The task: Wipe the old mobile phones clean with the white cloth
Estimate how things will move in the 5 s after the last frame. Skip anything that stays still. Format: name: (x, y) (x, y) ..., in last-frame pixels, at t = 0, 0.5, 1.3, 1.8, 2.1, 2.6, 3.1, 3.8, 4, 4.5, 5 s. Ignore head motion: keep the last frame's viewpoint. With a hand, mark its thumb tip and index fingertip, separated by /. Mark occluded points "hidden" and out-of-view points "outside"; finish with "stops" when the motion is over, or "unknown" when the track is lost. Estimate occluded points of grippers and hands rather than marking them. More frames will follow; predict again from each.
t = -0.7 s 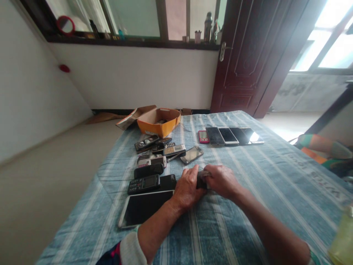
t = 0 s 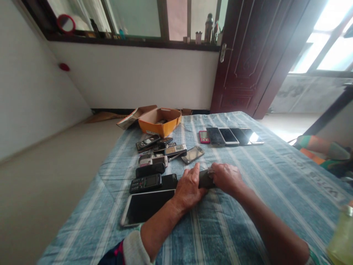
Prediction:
black smartphone: (207, 179) (211, 177) (215, 169) (203, 178) (205, 177) (204, 177) (205, 177) (205, 177) (204, 179) (207, 183) (207, 183)
small white cloth: (211, 174) (215, 169) (207, 173) (202, 175) (207, 173) (207, 173) (206, 172) (205, 171) (203, 172) (204, 168) (196, 171)
left hand: (204, 189)/(200, 164) (204, 189)/(200, 164) (200, 186)/(201, 165) (201, 188)/(200, 168) (202, 188)/(200, 167) (201, 187)/(201, 168) (200, 186)/(200, 168) (200, 185)/(200, 168) (201, 187)/(200, 168) (206, 178)/(203, 163) (203, 171)/(200, 170)
right hand: (215, 173)/(214, 174) (217, 168)/(216, 170) (202, 180)/(201, 180) (206, 178)/(205, 177) (212, 174)/(211, 174) (211, 175)/(210, 175) (211, 175)/(209, 174) (211, 170)/(208, 172) (206, 173)/(204, 174) (205, 172)/(201, 169) (200, 171)/(196, 171)

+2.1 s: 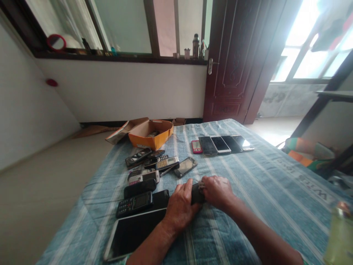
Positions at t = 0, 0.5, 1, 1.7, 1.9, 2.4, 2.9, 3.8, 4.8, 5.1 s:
black smartphone: (198, 194) (198, 193) (198, 193) (198, 192) (198, 195) (200, 201) (200, 201) (202, 194) (205, 191) (200, 194)
small white cloth: (202, 187) (201, 187) (201, 186) (200, 185) (197, 186) (198, 183) (189, 187) (204, 184) (214, 175) (200, 182)
left hand: (197, 204)/(195, 181) (196, 203)/(195, 181) (195, 202)/(194, 181) (195, 201)/(195, 181) (197, 203)/(195, 182) (199, 193)/(197, 177) (196, 187)/(193, 185) (199, 200)/(199, 183) (200, 206)/(196, 179) (201, 205)/(196, 178)
right hand: (207, 188)/(206, 188) (206, 189)/(205, 188) (206, 188)/(204, 187) (205, 184)/(202, 185) (200, 187)/(199, 188) (199, 187)/(194, 184) (194, 186)/(189, 186) (206, 183)/(208, 188) (215, 175)/(216, 181) (204, 183)/(204, 188)

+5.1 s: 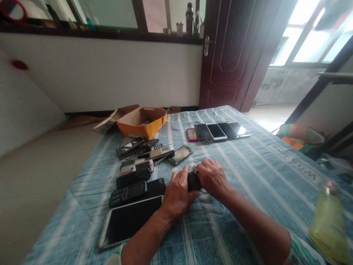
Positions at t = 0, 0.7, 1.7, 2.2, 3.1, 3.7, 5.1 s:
black smartphone: (194, 181) (198, 174) (199, 172) (194, 181) (195, 181) (200, 178) hidden
small white cloth: (195, 169) (196, 180) (190, 185) hidden hidden (209, 162) (218, 173)
right hand: (198, 170)/(199, 175) (203, 179)/(204, 184) (195, 185)/(193, 186) (197, 174)/(193, 176) (192, 169)/(192, 173) (214, 163)/(209, 166) (224, 174)/(219, 178)

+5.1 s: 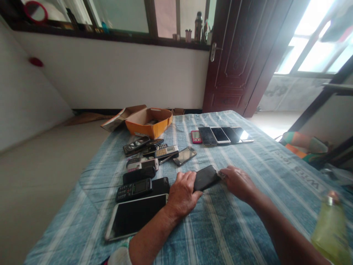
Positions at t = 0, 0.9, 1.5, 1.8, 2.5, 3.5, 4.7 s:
small white cloth: (221, 175) hidden hidden (214, 183) (210, 180) (213, 168) hidden
right hand: (227, 176)/(221, 180) (202, 193)/(203, 199) (204, 191)/(206, 198) (215, 183)/(215, 191) (217, 179)/(212, 183) (215, 168)/(211, 171) (212, 169)/(205, 171)

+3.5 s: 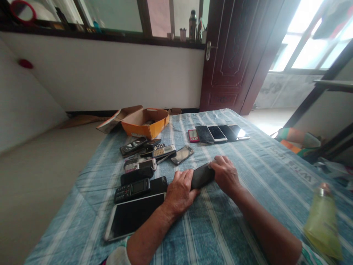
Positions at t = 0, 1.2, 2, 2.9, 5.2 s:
small white cloth: (210, 166) hidden hidden (212, 158) hidden
left hand: (197, 191)/(196, 173) (197, 190)/(196, 174) (202, 187)/(198, 172) stops
right hand: (213, 166)/(209, 169) (210, 167)/(203, 169) (201, 165)/(199, 171) (215, 158)/(212, 159) unknown

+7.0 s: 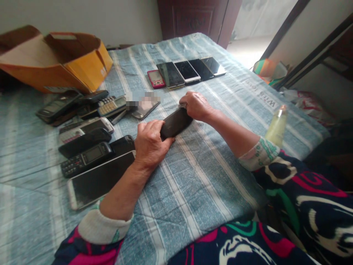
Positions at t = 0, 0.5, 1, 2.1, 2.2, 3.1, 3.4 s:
small white cloth: (184, 106) (190, 112) (190, 116) hidden hidden (171, 136) (177, 128)
left hand: (172, 138)/(168, 125) (172, 138)/(166, 125) (171, 139)/(165, 126) (171, 140)/(165, 130) stops
right hand: (186, 105)/(183, 108) (192, 111)/(185, 113) (195, 118)/(191, 122) (175, 134)/(178, 139) (176, 133)/(178, 140) (179, 132)/(178, 137) (184, 124)/(182, 128)

